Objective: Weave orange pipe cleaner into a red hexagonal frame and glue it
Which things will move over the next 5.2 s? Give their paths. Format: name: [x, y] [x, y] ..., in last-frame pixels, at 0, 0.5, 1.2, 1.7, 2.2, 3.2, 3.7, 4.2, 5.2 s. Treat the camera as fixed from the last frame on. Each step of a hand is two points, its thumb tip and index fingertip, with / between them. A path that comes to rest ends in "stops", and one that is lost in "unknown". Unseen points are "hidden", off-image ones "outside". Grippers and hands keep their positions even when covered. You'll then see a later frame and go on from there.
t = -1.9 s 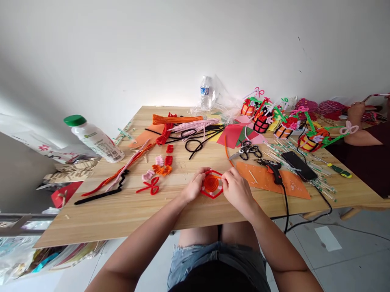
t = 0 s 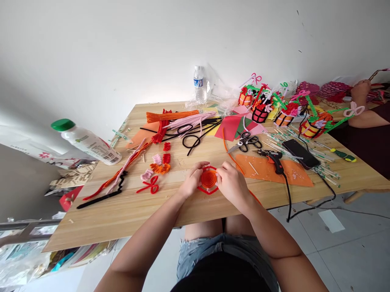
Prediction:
orange pipe cleaner: [254, 196] [255, 196] [250, 194] [249, 193] [248, 191] [229, 182] [219, 177] [217, 178] [212, 173]
right hand: [220, 174]/[218, 177] [222, 174]/[218, 177] [219, 175]/[215, 177] [217, 176]/[215, 177] [217, 175]/[215, 177] [217, 177]/[211, 175] [225, 183]/[220, 182] [221, 182]/[216, 187] [217, 177]/[213, 175]

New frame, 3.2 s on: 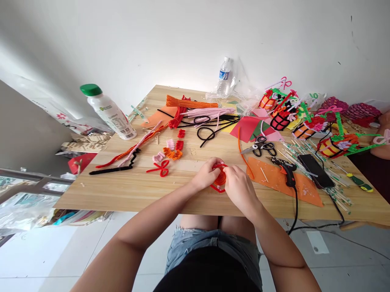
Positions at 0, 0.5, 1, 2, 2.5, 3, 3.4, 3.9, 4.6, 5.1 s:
orange pipe cleaner: [240, 184] [232, 177] [228, 177] [224, 171] [223, 170] [226, 176] [226, 179] [227, 175] [223, 172] [223, 173]
right hand: [229, 177]/[223, 173] [237, 184]/[231, 182] [232, 183]/[226, 186] [228, 176]/[225, 173] [228, 175]/[224, 172] [227, 180]/[227, 180] [231, 183]/[228, 188] [229, 180]/[227, 184] stops

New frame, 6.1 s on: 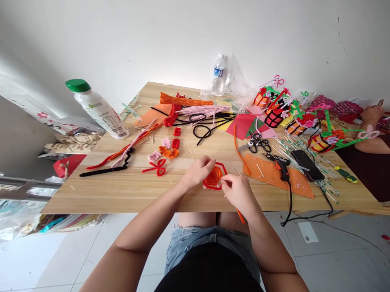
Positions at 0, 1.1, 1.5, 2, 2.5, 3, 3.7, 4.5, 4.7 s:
orange pipe cleaner: [239, 214] [221, 175] [221, 172] [221, 171] [221, 171] [228, 183] [228, 177] [224, 172] [223, 171]
left hand: [215, 161]/[212, 167] [215, 162]/[214, 166] [215, 167]/[214, 169] [215, 171]/[219, 167] [215, 173]/[221, 172] [216, 171]/[220, 168] stops
right hand: [225, 181]/[219, 184] [224, 179]/[219, 181] [225, 176]/[221, 178] [227, 174]/[224, 174] [226, 174]/[224, 175] [232, 187]/[229, 189] [232, 179]/[229, 184] [230, 174]/[226, 181] [229, 174]/[226, 182]

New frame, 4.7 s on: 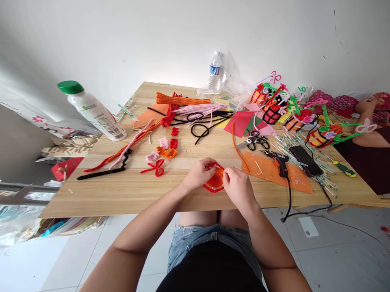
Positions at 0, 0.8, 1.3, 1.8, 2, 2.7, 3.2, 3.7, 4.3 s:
red hexagonal pipe cleaner basket: [214, 178] [216, 179] [218, 180] [215, 182] [214, 182] [216, 183] [216, 182] [215, 184] [213, 189]
orange pipe cleaner: [221, 170] [225, 175] [226, 174] [221, 171] [220, 171] [226, 179] [226, 178] [224, 177] [222, 177]
left hand: [214, 170]/[218, 167] [211, 172]/[215, 169] [214, 168]/[216, 168] [215, 173]/[221, 165] [214, 174]/[221, 170] [214, 173]/[218, 170] [214, 173]/[217, 169] [216, 176]/[221, 166] [215, 178]/[222, 175]
right hand: [228, 172]/[224, 180] [229, 178]/[227, 183] [230, 174]/[227, 181] [228, 175]/[225, 183] [227, 175]/[224, 183] [230, 183]/[229, 186] [228, 181]/[228, 185] [227, 178]/[226, 184] [225, 179]/[223, 183]

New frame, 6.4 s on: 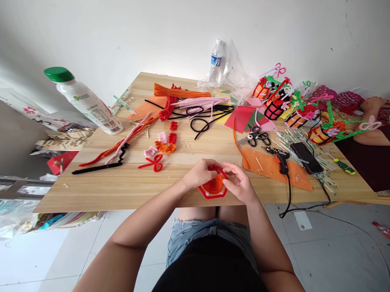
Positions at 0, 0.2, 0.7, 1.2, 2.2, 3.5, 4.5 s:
red hexagonal pipe cleaner basket: [213, 183] [213, 183] [214, 184] [214, 186] [215, 163] [219, 163] [219, 163]
left hand: [215, 175]/[223, 171] [216, 175]/[223, 172] [215, 176]/[224, 172] [215, 175]/[225, 172] [211, 155]/[213, 150] [235, 218]/[245, 209] [231, 192]/[246, 184]
right hand: [223, 179]/[222, 164] [225, 178]/[222, 164] [224, 176]/[221, 161] [222, 176]/[222, 160] [226, 157]/[225, 153] [267, 203]/[254, 215] [246, 185]/[251, 167]

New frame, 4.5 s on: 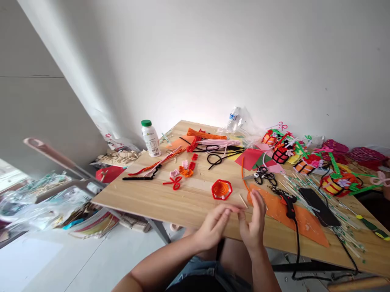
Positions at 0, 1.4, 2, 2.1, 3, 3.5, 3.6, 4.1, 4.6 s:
orange pipe cleaner: [243, 176] [277, 176] [239, 184] [238, 184] [246, 203] [244, 199] [243, 199] [270, 222] [269, 221]
left hand: [227, 211]/[240, 207] [225, 186]/[226, 184] [224, 185]/[227, 188] [225, 185]/[227, 188] [223, 184]/[225, 184] [224, 187]/[226, 188] stops
right hand: [241, 211]/[246, 196] [280, 192]/[281, 185] [238, 194]/[236, 189] [238, 194]/[236, 189] [249, 204]/[245, 203] [245, 199]/[238, 196] [245, 200]/[235, 192] [235, 190]/[230, 192] [234, 192]/[231, 194]

